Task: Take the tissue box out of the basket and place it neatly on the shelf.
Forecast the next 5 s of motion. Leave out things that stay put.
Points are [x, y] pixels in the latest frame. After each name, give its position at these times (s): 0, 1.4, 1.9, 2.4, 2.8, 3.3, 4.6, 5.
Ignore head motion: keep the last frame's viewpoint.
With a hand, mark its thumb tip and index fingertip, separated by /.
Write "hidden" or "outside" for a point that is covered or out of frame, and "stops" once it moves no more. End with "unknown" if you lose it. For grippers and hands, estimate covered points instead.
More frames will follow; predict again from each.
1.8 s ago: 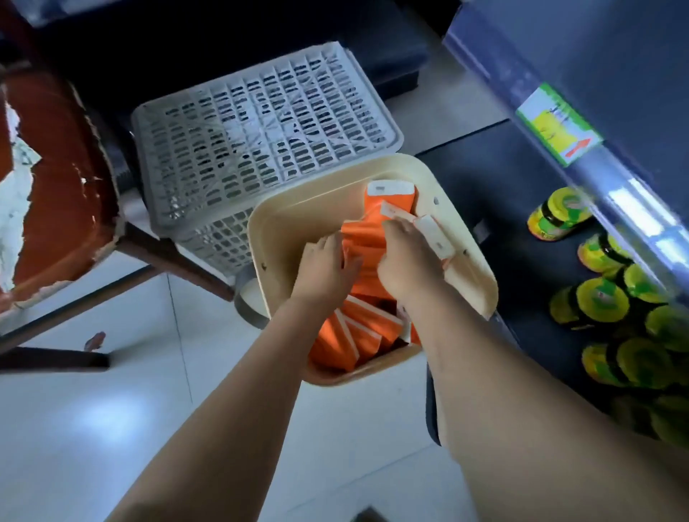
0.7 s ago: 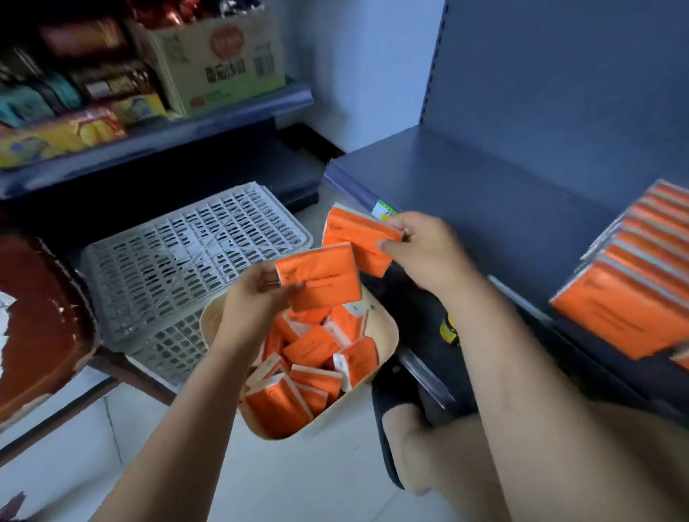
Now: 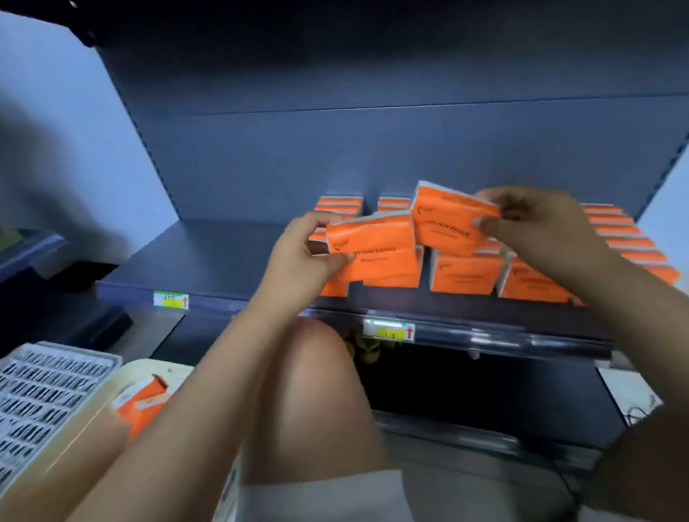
orange tissue pack: [372, 248] [401, 282] [382, 275] [389, 282] stops
orange tissue pack: [452, 220] [475, 289] [472, 285] [486, 282] stops
orange tissue pack: hidden hidden hidden hidden hidden hidden [130, 406] [103, 370]
orange tissue pack: hidden hidden hidden hidden hidden hidden [149, 389] [140, 342]
left hand: [348, 259]/[342, 226] [402, 284]/[405, 254] [433, 292]/[436, 262] [449, 288]/[443, 255] [381, 263]/[348, 244] [134, 432]/[93, 439] [128, 415]/[119, 413] [88, 375]/[78, 359]
right hand: [476, 223]/[471, 204] [494, 294]/[494, 272] [493, 295]/[495, 269] [471, 285]/[483, 243] [411, 256]/[418, 229] [161, 396]/[181, 375] [161, 380]/[175, 384] [160, 349]/[160, 345]

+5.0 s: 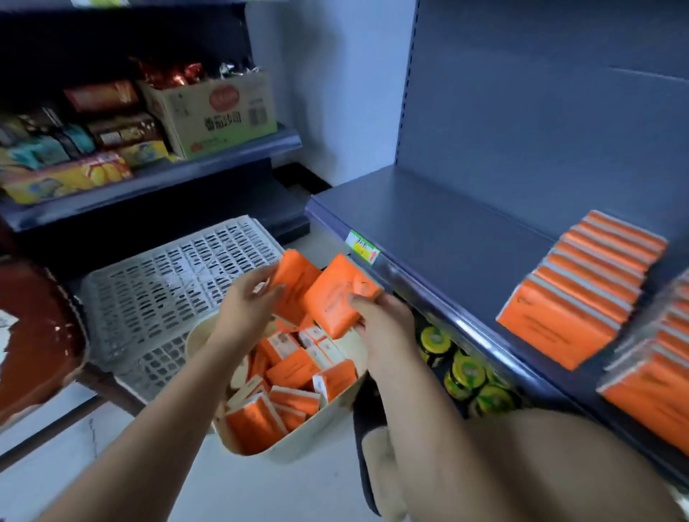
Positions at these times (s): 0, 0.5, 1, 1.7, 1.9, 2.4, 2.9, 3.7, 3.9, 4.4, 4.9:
orange tissue pack: [293, 286] [558, 300] outside outside outside outside outside outside stops
orange tissue pack: [340, 296] [673, 352] outside outside outside outside outside outside stops
orange tissue pack: hidden hidden hidden hidden hidden hidden hidden hidden hidden [291, 328] [287, 313]
left hand: [282, 285]/[281, 266] [534, 286]/[565, 265] outside outside outside outside outside outside [566, 405]/[522, 329] [273, 394]/[254, 375] [265, 367]/[248, 360]
right hand: [344, 300]/[345, 296] outside unknown

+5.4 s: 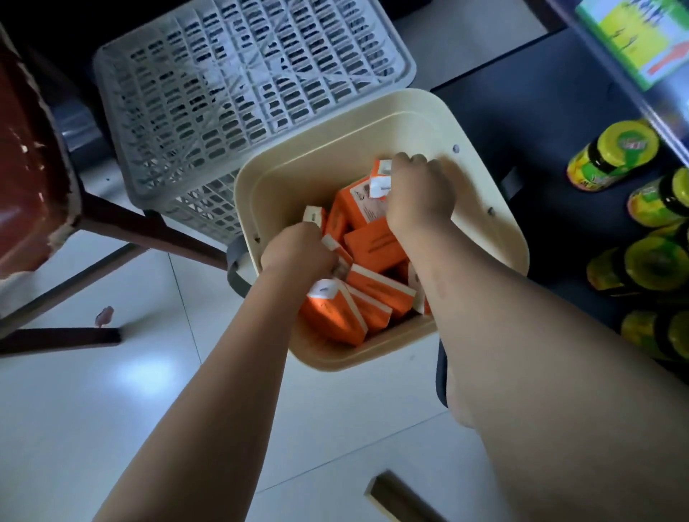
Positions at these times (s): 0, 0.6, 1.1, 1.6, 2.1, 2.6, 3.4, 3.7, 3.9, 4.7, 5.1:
orange tissue pack: [332, 254] [360, 152] [686, 125] hidden hidden hidden hidden hidden hidden hidden hidden
orange tissue pack: [383, 180] [458, 135] hidden hidden hidden hidden hidden hidden hidden hidden hidden
left hand: [332, 256]/[319, 253] [300, 137]/[310, 166] [654, 176]/[554, 0] unknown
right hand: [405, 190]/[405, 172] [499, 104]/[489, 129] outside unknown

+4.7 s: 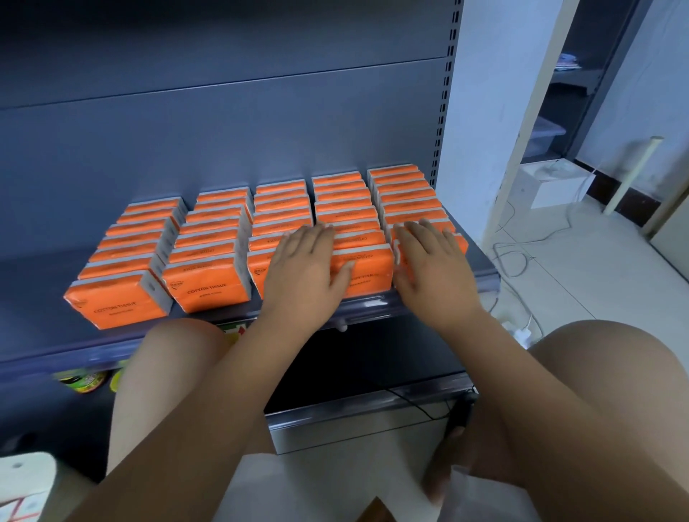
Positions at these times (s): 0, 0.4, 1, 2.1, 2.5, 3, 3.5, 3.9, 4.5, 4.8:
orange tissue pack: hidden hidden hidden outside outside outside [96, 284] [183, 290] [207, 293] [206, 297]
orange tissue pack: hidden hidden hidden outside outside outside [166, 261] [240, 274] [252, 286] [255, 291]
left hand: [350, 259]/[330, 228] [197, 293]/[155, 266] outside outside outside outside [54, 289]/[62, 272] [157, 295]/[158, 273] [185, 294]/[184, 271] [180, 300]/[186, 268]
right hand: [400, 265]/[402, 229] [225, 268]/[233, 227] outside outside/[27, 519] outside [11, 312]/outside [224, 257]/[200, 235] [278, 272]/[261, 254] [281, 279]/[270, 260] [284, 280]/[271, 262]

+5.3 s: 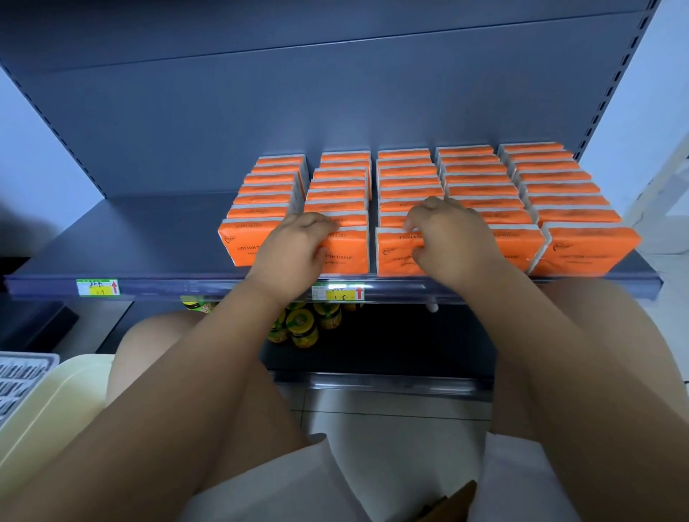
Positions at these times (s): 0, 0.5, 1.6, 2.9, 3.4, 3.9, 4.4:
orange tissue pack: [403, 252] [387, 259] stops
orange tissue pack: hidden hidden outside [158, 253] [251, 248] [253, 257] [256, 261]
orange tissue pack: hidden hidden [110, 488] [123, 183] [279, 155] [279, 165] [275, 132]
left hand: [316, 251]/[333, 226] [288, 231]/[262, 202] [51, 498]/[37, 508] [121, 266]/[94, 235] [226, 252]/[221, 221] [230, 255]/[225, 223] [223, 227]/[214, 226]
right hand: [421, 247]/[407, 223] [324, 225]/[333, 182] [84, 480]/[101, 467] [156, 194]/[140, 164] [306, 163]/[291, 130] [300, 170]/[288, 138] [299, 136]/[287, 111]

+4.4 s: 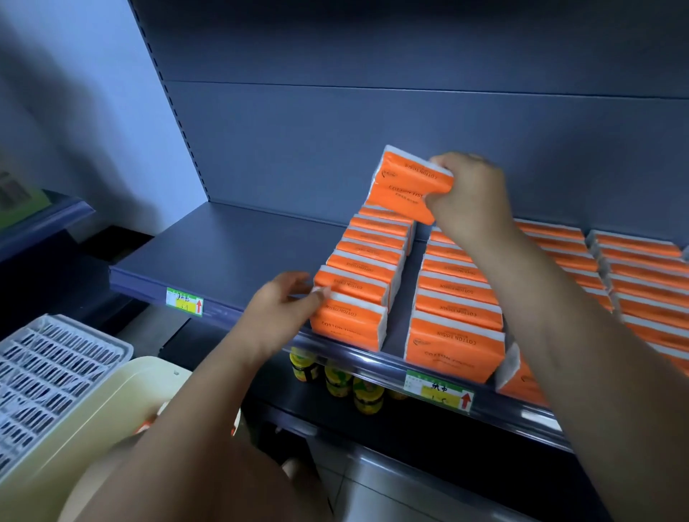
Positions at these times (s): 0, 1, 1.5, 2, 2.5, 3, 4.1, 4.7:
orange tissue pack: [409, 186] [392, 185] stops
orange tissue pack: [154, 464] [154, 464] [154, 464] [154, 464] [154, 464] [156, 468] [70, 436] [315, 259]
orange tissue pack: hidden hidden hidden hidden hidden hidden [143, 394] [423, 244]
left hand: [330, 287]/[316, 278] [328, 265]/[325, 271] [312, 241]/[289, 237] [54, 411]/[9, 400] [92, 503]/[77, 512] [147, 472]/[129, 458] [73, 456]/[39, 434] [296, 269]/[277, 215]
right hand: [437, 197]/[429, 165] [417, 181]/[413, 161] [365, 207]/[379, 173] [64, 397]/[100, 336] [152, 462]/[171, 447] [179, 462]/[179, 463] [151, 373]/[164, 379] [461, 239]/[451, 228]

